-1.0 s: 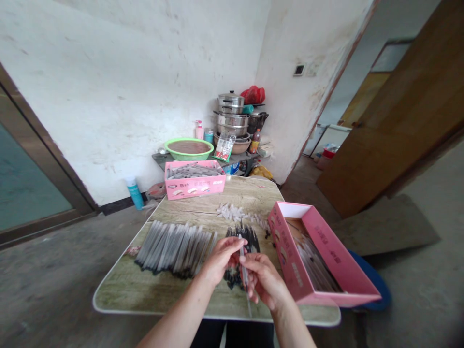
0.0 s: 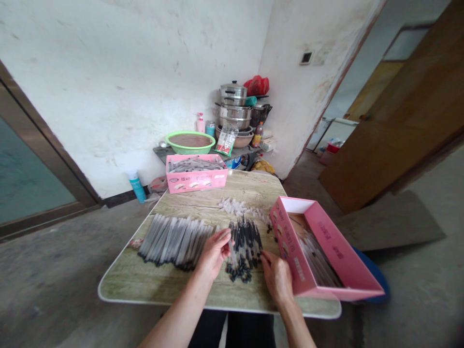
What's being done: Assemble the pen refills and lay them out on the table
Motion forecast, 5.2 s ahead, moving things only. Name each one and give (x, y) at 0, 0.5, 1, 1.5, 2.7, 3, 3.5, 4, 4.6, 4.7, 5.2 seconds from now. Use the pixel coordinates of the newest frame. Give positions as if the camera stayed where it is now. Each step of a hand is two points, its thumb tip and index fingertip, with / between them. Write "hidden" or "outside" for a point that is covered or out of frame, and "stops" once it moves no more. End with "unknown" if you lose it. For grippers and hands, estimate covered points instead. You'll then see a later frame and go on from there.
translucent pen barrel: (231, 246) (234, 244) (240, 243) (239, 241) (241, 243) (244, 245) (242, 244) (241, 244) (243, 242) (249, 238) (259, 238)
left hand: (232, 235)/(230, 230) (230, 235)/(230, 233) (232, 233)/(229, 230) (231, 231)/(226, 228) (233, 232)/(227, 225) (233, 233)/(227, 224) (233, 232)/(226, 222) (232, 231)/(225, 222) (237, 224)/(235, 217) (234, 216)/(233, 210) (240, 209)/(238, 209)
right hand: (264, 256)/(260, 254) (259, 249)/(259, 253) (264, 253)/(260, 255) (262, 254)/(262, 252) (261, 254)/(260, 259) (267, 252)/(260, 261) (263, 255)/(259, 259) (262, 252)/(258, 269) (257, 254)/(255, 266) (261, 253)/(260, 267) (272, 256)/(270, 267)

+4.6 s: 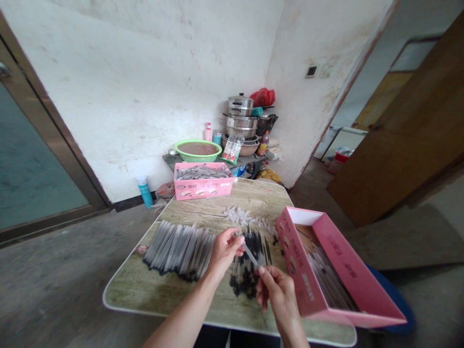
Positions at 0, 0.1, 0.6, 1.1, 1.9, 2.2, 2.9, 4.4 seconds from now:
translucent pen barrel: (249, 253) (254, 249) (265, 250) (258, 254) (252, 257) (251, 259) (246, 264) hidden
small clear pen tip: hidden hidden (237, 213) (236, 228) (234, 237) (238, 239) (239, 242) hidden
left hand: (242, 234)/(240, 227) (240, 225)/(238, 219) (245, 218)/(244, 219) (235, 229)/(239, 226) (233, 235)/(237, 233) (237, 234)/(239, 231) (240, 237)/(243, 233) (221, 234)/(225, 228)
right hand: (262, 267)/(261, 281) (267, 267)/(266, 281) (279, 270)/(276, 283) (273, 277)/(270, 285) (272, 282)/(270, 290) (264, 281)/(260, 284) (257, 285)/(252, 299) (277, 273)/(274, 279)

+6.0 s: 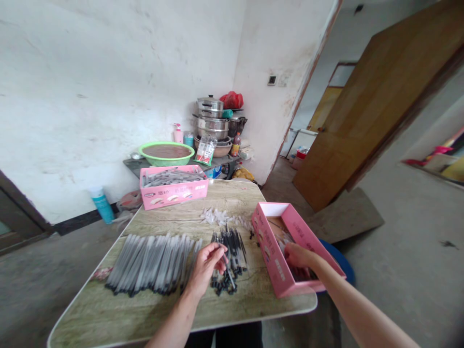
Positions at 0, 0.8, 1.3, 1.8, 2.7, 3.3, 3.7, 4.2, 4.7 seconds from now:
translucent pen barrel: hidden (246, 231) (240, 239) (223, 242) (223, 252) (213, 244) (214, 246) stops
thin pen refill: (227, 267) (225, 279) (226, 286) (225, 280) hidden hidden hidden hidden hidden
left hand: (224, 250)/(226, 251) (232, 260)/(236, 266) (234, 263)/(237, 259) (224, 249)/(227, 247) (228, 252)/(233, 252) (216, 245)/(218, 244) (219, 247)/(220, 246) stops
right hand: (281, 258)/(284, 259) (248, 226)/(252, 230) (239, 235)/(243, 240) (227, 290)/(234, 294) (224, 274)/(229, 293) (253, 270)/(250, 276) (247, 269)/(244, 274) (236, 256)/(236, 256) (233, 255)/(233, 255)

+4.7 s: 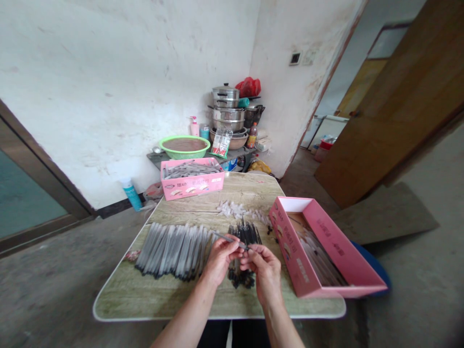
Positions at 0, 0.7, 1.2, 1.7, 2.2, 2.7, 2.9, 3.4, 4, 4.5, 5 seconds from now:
translucent pen barrel: (232, 241) (233, 242) (234, 244) (233, 243) (236, 245) (239, 249) (243, 244) (257, 243) (253, 243) (246, 246) (244, 249)
small clear pen tip: hidden hidden hidden hidden hidden hidden hidden hidden (229, 223) (230, 231) (232, 232)
left hand: (238, 243)/(238, 241) (240, 243)/(239, 243) (241, 245)/(240, 243) (241, 246)/(241, 244) (242, 247)/(242, 246) (247, 255)/(248, 255) (249, 251)/(249, 241) (224, 214)/(229, 213) (227, 225)/(231, 222) (229, 229)/(233, 229) (232, 228)/(236, 230)
right hand: (251, 250)/(250, 249) (251, 246)/(250, 253) (254, 246)/(251, 251) (252, 247)/(250, 256) (253, 247)/(250, 262) (254, 251)/(251, 273) (259, 255)/(257, 271) (272, 257)/(271, 273) (271, 257)/(272, 275) (264, 260)/(266, 277) (255, 268)/(256, 282)

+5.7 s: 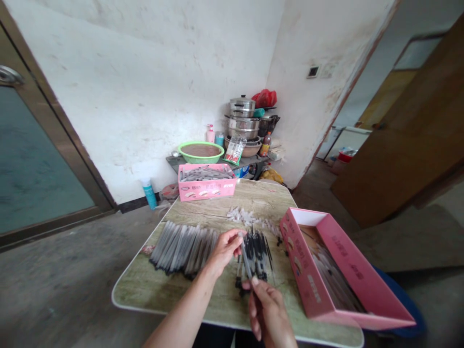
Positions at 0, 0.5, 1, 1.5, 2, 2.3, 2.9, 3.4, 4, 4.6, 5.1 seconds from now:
left hand: (243, 235)/(245, 231) (200, 231)/(202, 225) (229, 220)/(232, 222) (232, 220)/(237, 218) (247, 247)/(249, 242) (249, 253)/(250, 248) (240, 246)/(241, 240) (242, 248)/(242, 242) (238, 244)/(238, 240) (252, 246)/(252, 251) (252, 246)/(252, 252)
right hand: (256, 277)/(247, 287) (267, 279)/(263, 289) (270, 277)/(265, 287) (281, 279)/(276, 279) (280, 272)/(276, 277) (280, 268)/(274, 272) (281, 298)/(280, 309) (279, 289)/(274, 294) (281, 291)/(278, 299) (285, 270)/(282, 272) unknown

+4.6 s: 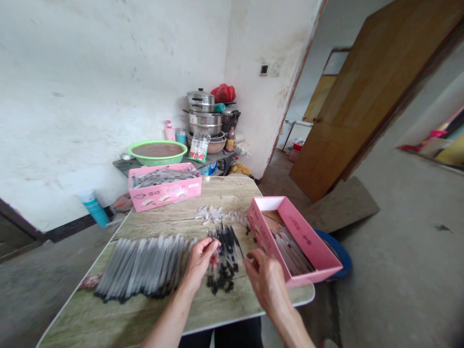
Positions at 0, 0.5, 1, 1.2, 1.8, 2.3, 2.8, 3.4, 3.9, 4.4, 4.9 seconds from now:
translucent pen barrel: hidden hidden (287, 208) (255, 220) (243, 230) (231, 253) (214, 241) (210, 243) (217, 247) stops
thin pen refill: (217, 247) (219, 249) (222, 265) (227, 277) (222, 285) (226, 283) hidden hidden hidden hidden hidden
left hand: (219, 241)/(221, 246) (221, 241)/(221, 247) (224, 246)/(229, 251) (233, 257)/(238, 266) (232, 260)/(235, 269) (228, 247)/(229, 250) (214, 237)/(215, 241) (207, 242)/(207, 243) (210, 241)/(211, 244) stops

